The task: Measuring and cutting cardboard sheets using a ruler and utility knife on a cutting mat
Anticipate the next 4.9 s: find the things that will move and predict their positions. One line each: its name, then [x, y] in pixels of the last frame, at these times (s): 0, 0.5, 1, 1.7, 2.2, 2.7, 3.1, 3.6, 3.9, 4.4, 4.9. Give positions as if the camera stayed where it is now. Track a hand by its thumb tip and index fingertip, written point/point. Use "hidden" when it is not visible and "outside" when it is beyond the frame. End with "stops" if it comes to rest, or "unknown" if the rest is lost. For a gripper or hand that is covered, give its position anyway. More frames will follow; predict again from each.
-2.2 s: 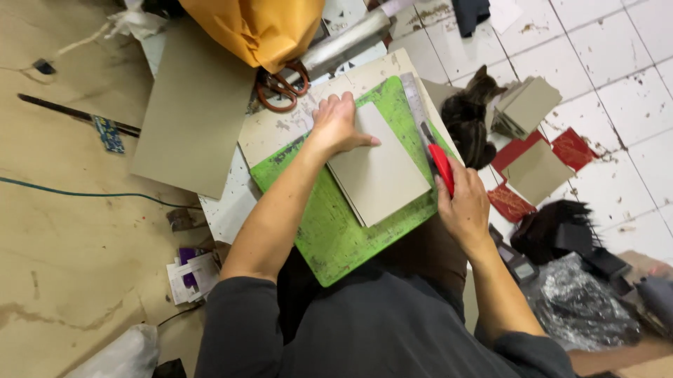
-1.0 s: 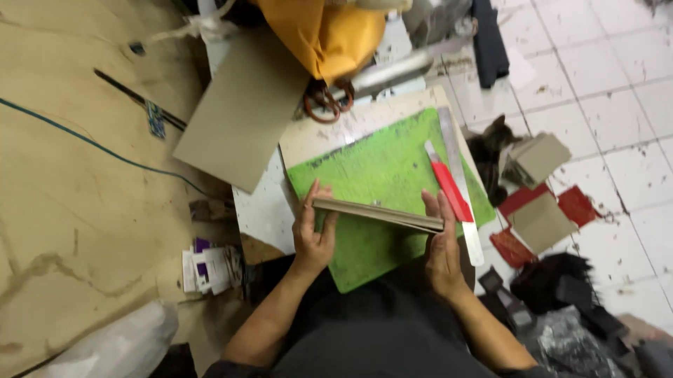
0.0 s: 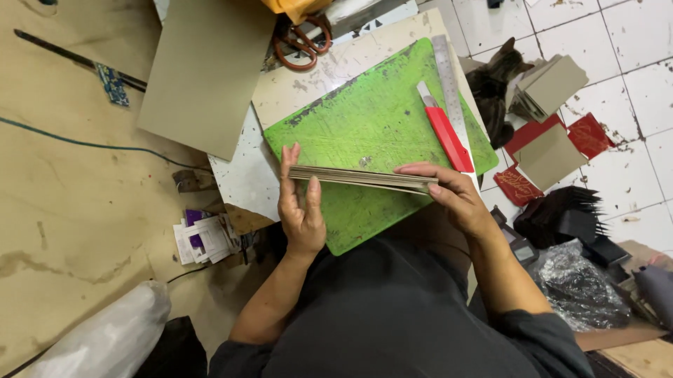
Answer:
stack of small grey cardboard pieces: [363, 177] [349, 180] [330, 180] [544, 86] [631, 84] [560, 88] stops
single small grey cardboard piece: hidden hidden [370, 200] [363, 184] [362, 179] [365, 170] [386, 187] [369, 167] [356, 158] [304, 220] [368, 178]
stack of large grey cardboard sheets: [205, 73] [205, 73] [205, 73] [205, 73] [205, 73] [205, 73] [205, 73] [209, 66] [200, 91] [314, 123] [280, 160]
left hand: [317, 184]/[288, 150] [312, 191]/[287, 155] [310, 188]/[296, 158] [318, 175]/[309, 148] [310, 154]/[308, 143] [312, 154]/[316, 149] [336, 140]/[339, 142] [155, 119]/[157, 138] [150, 151]/[139, 152] [259, 291]/[245, 254] [295, 176]/[286, 172]
right hand: [433, 188]/[404, 170] [435, 187]/[405, 172] [437, 184]/[414, 169] [617, 143]/[616, 160] outside/[671, 85] [540, 147]/[539, 146] [405, 197]/[405, 188] [397, 162]/[399, 167] [393, 154]/[386, 157] [342, 201]/[338, 178] [399, 183]/[401, 166]

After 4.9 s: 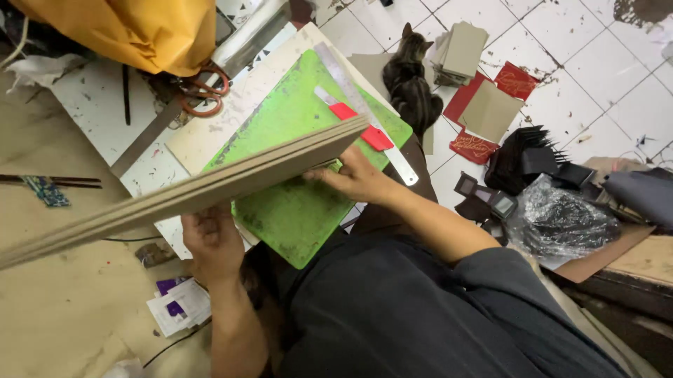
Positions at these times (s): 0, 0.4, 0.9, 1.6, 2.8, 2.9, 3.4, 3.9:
single small grey cardboard piece: [284, 181] [270, 178] [275, 176] [283, 182] [273, 191] [271, 197] [269, 202] [262, 201]
stack of large grey cardboard sheets: [200, 194] [207, 91] [245, 94] [267, 126] [313, 84] [315, 102] [314, 147] [304, 145]
red utility knife: [355, 121] [355, 121] [355, 121] [355, 121] [464, 139] [478, 137] [365, 140] [322, 136]
steel ruler: [365, 111] [365, 111] [365, 111] [365, 111] [430, 74] [444, 67] [307, 81] [269, 92]
left hand: [222, 204]/[211, 203] [222, 194]/[187, 184] [226, 194]/[208, 187] [250, 189]/[235, 177] [244, 157]/[225, 138] [250, 153]/[228, 133] [265, 158]/[258, 152] [264, 157]/[227, 153]
right hand: [308, 174]/[302, 158] [318, 156]/[319, 120] [335, 160]/[328, 139] [347, 165]/[344, 166] [429, 151]/[448, 125] [438, 144]/[455, 122] [354, 150]/[352, 115] [325, 146]/[316, 118]

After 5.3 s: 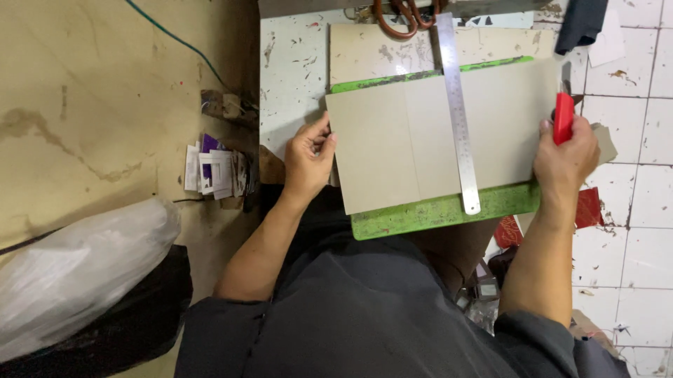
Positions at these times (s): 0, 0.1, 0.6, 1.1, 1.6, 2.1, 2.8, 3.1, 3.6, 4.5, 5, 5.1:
single small grey cardboard piece: [374, 148] [374, 147] [372, 145] [371, 144] [376, 151] [376, 156] [345, 123] stops
red utility knife: [564, 110] [561, 110] [524, 118] [518, 130] stops
steel ruler: [457, 113] [457, 113] [457, 113] [457, 113] [457, 113] [457, 113] [457, 116] [436, 136] [406, 137] [400, 139] stops
left hand: [334, 137]/[328, 114] [334, 135]/[328, 113] [336, 143]/[323, 119] [338, 167]/[328, 140] [376, 107]/[376, 81] [399, 100]/[397, 87] [401, 109]/[398, 84] [398, 108]/[395, 89] [393, 107]/[398, 88] [390, 110]/[397, 89] [395, 117]/[398, 94] [412, 133]/[399, 100]
right hand: [545, 123]/[555, 130] [547, 120]/[556, 123] [507, 127]/[536, 112] [389, 205]/[385, 181] [395, 199]/[388, 183] [398, 200]/[393, 182] [460, 211]/[477, 180] [433, 221]/[453, 191] [416, 213]/[427, 186] [416, 218]/[429, 192] [414, 220]/[427, 194] [415, 219]/[423, 193]

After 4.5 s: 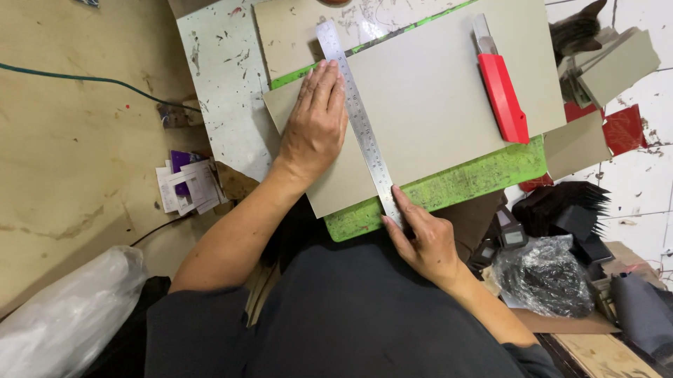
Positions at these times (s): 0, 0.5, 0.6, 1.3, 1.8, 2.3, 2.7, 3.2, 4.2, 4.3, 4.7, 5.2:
red utility knife: [501, 88] [501, 88] [501, 88] [499, 78] [374, 93] [363, 88] [415, 227] [365, 81] [411, 142] [384, 106] [360, 82] [412, 222]
left hand: [340, 100]/[340, 74] [348, 107]/[345, 80] [367, 123]/[346, 87] [379, 178]/[348, 91] [372, 163]/[350, 89] [373, 165]/[351, 94] [380, 175]/[351, 91] [375, 177]/[351, 94] [378, 179]/[349, 92] [375, 173]/[351, 91] [377, 171]/[354, 94] [380, 178]/[351, 92]
right hand: [386, 219]/[395, 190] [386, 220]/[394, 192] [386, 220]/[390, 191] [489, 96]/[513, 79] [382, 135]/[381, 90] [379, 133]/[367, 88] [435, 283]/[422, 231] [379, 119]/[371, 78] [434, 209]/[416, 140] [399, 150]/[391, 101] [384, 129]/[363, 79] [436, 283]/[418, 222]

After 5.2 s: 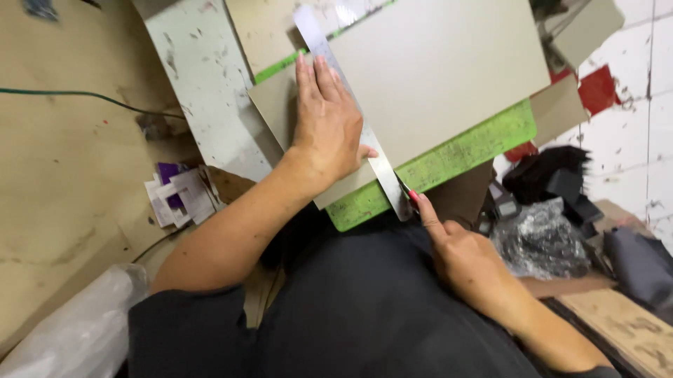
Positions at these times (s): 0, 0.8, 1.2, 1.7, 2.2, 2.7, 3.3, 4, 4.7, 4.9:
red utility knife: [413, 197] [349, 73] [415, 201] [348, 59] [411, 195] [362, 79] [406, 183] [347, 63] [416, 199] [400, 122]
left hand: [377, 156]/[337, 73] [364, 144]/[340, 74] [377, 156]/[338, 73] [373, 153]/[335, 73] [377, 157]/[336, 73] [373, 158]/[337, 76] [379, 158]/[338, 75] [372, 154]/[339, 75] [379, 162]/[336, 77] [377, 162]/[336, 76]
right hand: [445, 253]/[420, 195] [365, 149]/[356, 69] [445, 260]/[425, 205] [377, 103]/[360, 55] [438, 247]/[418, 194] [363, 152]/[376, 76] [435, 241]/[412, 182] [379, 112]/[357, 60] [456, 256]/[426, 199] [436, 186]/[404, 117]

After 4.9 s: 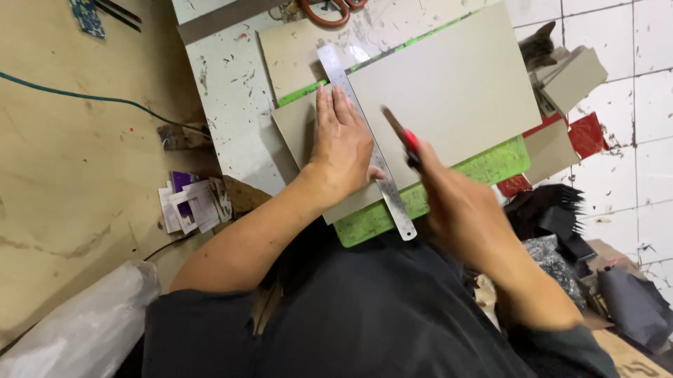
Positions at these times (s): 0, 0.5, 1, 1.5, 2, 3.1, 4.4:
red utility knife: [410, 141] [367, 104] [439, 182] [366, 96] [386, 144] [383, 146] [405, 194]
right hand: [441, 201]/[415, 136] [378, 166]/[374, 100] [451, 240]/[452, 180] [383, 128]/[372, 95] [404, 187]/[387, 139] [390, 192]/[385, 141] [433, 252]/[410, 193]

